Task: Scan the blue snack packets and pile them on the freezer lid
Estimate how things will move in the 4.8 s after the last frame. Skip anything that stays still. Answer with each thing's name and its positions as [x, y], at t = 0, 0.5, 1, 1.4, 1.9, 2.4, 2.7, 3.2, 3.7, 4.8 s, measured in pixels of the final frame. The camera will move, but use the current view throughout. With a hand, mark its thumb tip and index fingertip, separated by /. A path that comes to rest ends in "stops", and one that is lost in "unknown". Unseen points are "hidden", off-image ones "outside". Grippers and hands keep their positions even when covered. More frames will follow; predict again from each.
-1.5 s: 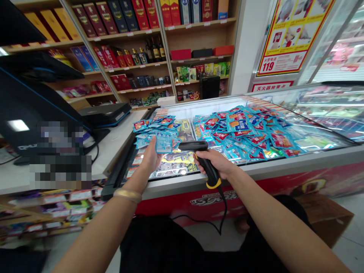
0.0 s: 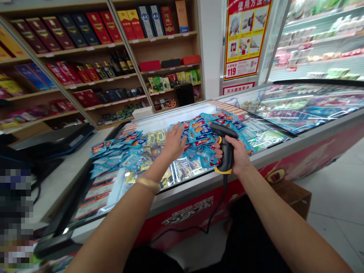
black and yellow barcode scanner: [226, 146] [179, 165] [178, 169] [173, 173] [174, 173] [188, 164] [222, 148] [231, 145] [185, 151] [164, 155]
blue snack packet: hidden [136, 161] [143, 158] [148, 160] [149, 161] [150, 156] [184, 127] hidden hidden hidden
blue snack packet: hidden hidden hidden hidden hidden hidden hidden hidden [98, 150] [124, 157]
left hand: [185, 137]/[184, 125] [141, 163]/[126, 161] [148, 161]/[139, 155] [151, 163]/[148, 168] [155, 164]/[144, 173] [152, 156]/[154, 155] [181, 132]/[186, 124] [206, 134]/[201, 121] [123, 146]/[115, 138] [129, 161]/[129, 150]
right hand: [223, 136]/[219, 141] [173, 156]/[173, 161] [170, 160]/[170, 166] [164, 167]/[166, 171] [166, 166]/[167, 172] [183, 155]/[181, 160] [220, 139]/[216, 143] [230, 137]/[225, 141] [181, 142]/[180, 147] [157, 148]/[157, 154]

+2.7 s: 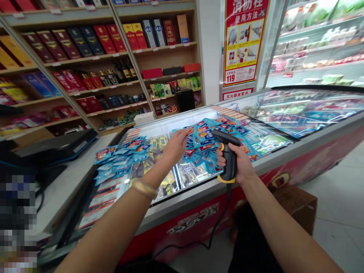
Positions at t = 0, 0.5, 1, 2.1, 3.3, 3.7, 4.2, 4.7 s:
black and yellow barcode scanner: [228, 152] [237, 150] [192, 156] [170, 160] [180, 173] [179, 176] [207, 158] [255, 146]
blue snack packet: hidden hidden [103, 156] [129, 163] [150, 161] [150, 162] [169, 140] hidden
left hand: [186, 137]/[191, 129] [211, 138]/[204, 126] [128, 152]/[120, 144] [134, 167]/[133, 155] [148, 162]/[149, 163] [148, 163]/[145, 166] [170, 149]/[170, 140] [231, 148]/[229, 136]
right hand: [226, 144]/[222, 148] [235, 142]/[231, 146] [187, 147]/[186, 152] [163, 153]/[163, 159] [171, 165]/[171, 171] [169, 168]/[171, 175] [202, 149]/[201, 154] [254, 138]/[250, 140]

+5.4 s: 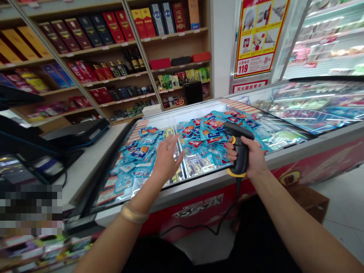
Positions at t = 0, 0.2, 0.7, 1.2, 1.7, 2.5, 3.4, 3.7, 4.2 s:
black and yellow barcode scanner: [240, 146] [206, 159] [189, 166] [188, 166] [187, 167] [228, 146] [195, 160] [190, 163] [182, 170]
blue snack packet: hidden hidden hidden [155, 153] [161, 154] [186, 127] hidden hidden hidden
blue snack packet: hidden hidden hidden hidden hidden hidden hidden [139, 159] [147, 152]
left hand: [181, 151]/[178, 136] [149, 158]/[140, 147] [146, 157]/[140, 151] [148, 155]/[146, 163] [157, 158]/[153, 166] [187, 137]/[193, 127] [143, 156]/[135, 147] [139, 157]/[139, 153] [145, 154]/[149, 157]
right hand: [239, 138]/[233, 141] [203, 150]/[199, 154] [184, 157]/[181, 162] [182, 158]/[181, 163] [182, 158]/[181, 164] [226, 138]/[222, 142] [191, 151]/[189, 156] [184, 155]/[183, 160] [175, 164]/[176, 168]

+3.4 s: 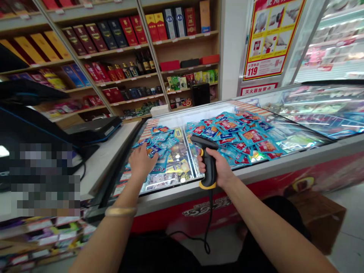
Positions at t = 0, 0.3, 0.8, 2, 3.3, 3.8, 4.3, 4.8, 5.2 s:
black and yellow barcode scanner: [208, 158] [203, 161] [197, 167] [235, 148] [201, 162] [202, 162] [202, 162] [198, 166] [198, 166]
blue snack packet: hidden [151, 155] [161, 148] [200, 124] hidden hidden hidden hidden hidden
blue snack packet: hidden hidden hidden hidden hidden [142, 145] [152, 145] [167, 150] [168, 150]
left hand: [156, 152]/[148, 143] [152, 153]/[152, 149] [160, 150]/[162, 153] [197, 130]/[200, 122] [156, 153]/[151, 149] [145, 150]/[146, 149] [146, 149]/[151, 145] [169, 157]/[166, 148] [169, 157]/[165, 147]
right hand: [205, 149]/[202, 154] [198, 153]/[196, 157] [190, 161]/[190, 165] [233, 139]/[228, 143] [197, 153]/[195, 158] [196, 154]/[194, 158] [196, 154]/[194, 158] [191, 159]/[192, 164] [190, 159]/[192, 165]

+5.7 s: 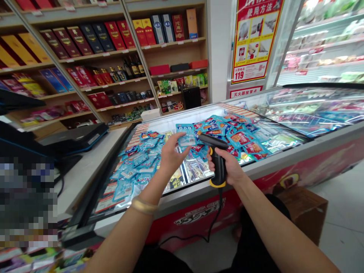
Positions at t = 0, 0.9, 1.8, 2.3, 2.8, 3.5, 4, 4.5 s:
black and yellow barcode scanner: [217, 156] [226, 152] [192, 169] [192, 170] [191, 170] [214, 156] [237, 150] [214, 157]
blue snack packet: [186, 135] [219, 124] [219, 124] [219, 124] [219, 124] [219, 124] hidden hidden
blue snack packet: hidden hidden [138, 164] [151, 153] [163, 160] [179, 140] [211, 124] [211, 124]
left hand: [189, 146]/[185, 135] [181, 145]/[181, 138] [144, 162]/[141, 160] [149, 160]/[147, 161] [160, 165]/[159, 167] [173, 146]/[172, 148] [206, 130]/[205, 126] [160, 152]/[157, 148]
right hand: [214, 149]/[210, 153] [223, 144]/[219, 149] [186, 163]/[186, 167] [186, 164]/[186, 168] [184, 164]/[187, 172] [211, 149]/[208, 153] [236, 142]/[231, 146] [210, 150]/[207, 155]

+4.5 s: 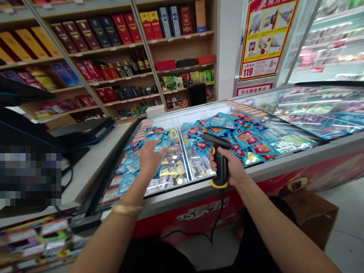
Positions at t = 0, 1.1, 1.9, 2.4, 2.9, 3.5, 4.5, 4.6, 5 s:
black and yellow barcode scanner: [220, 155] [197, 168] [214, 159] [250, 147] [241, 148] [205, 161] [198, 171] [198, 171] [215, 159]
blue snack packet: hidden [164, 154] [174, 143] [223, 120] [217, 121] stops
blue snack packet: hidden hidden hidden hidden hidden [157, 159] [160, 157] [160, 157] [170, 143]
left hand: [165, 147]/[161, 144] [165, 159]/[160, 158] [175, 149]/[168, 146] [218, 129]/[216, 121] [186, 136]/[186, 130] [162, 162]/[153, 157] [160, 154]/[154, 154] [160, 154]/[154, 153] [171, 147]/[165, 136]
right hand: [217, 148]/[213, 152] [191, 163]/[191, 168] [211, 153]/[208, 157] [250, 138]/[242, 142] [239, 142]/[232, 145] [201, 154]/[198, 159] [189, 166]/[192, 172] [189, 166]/[192, 172] [211, 152]/[209, 156]

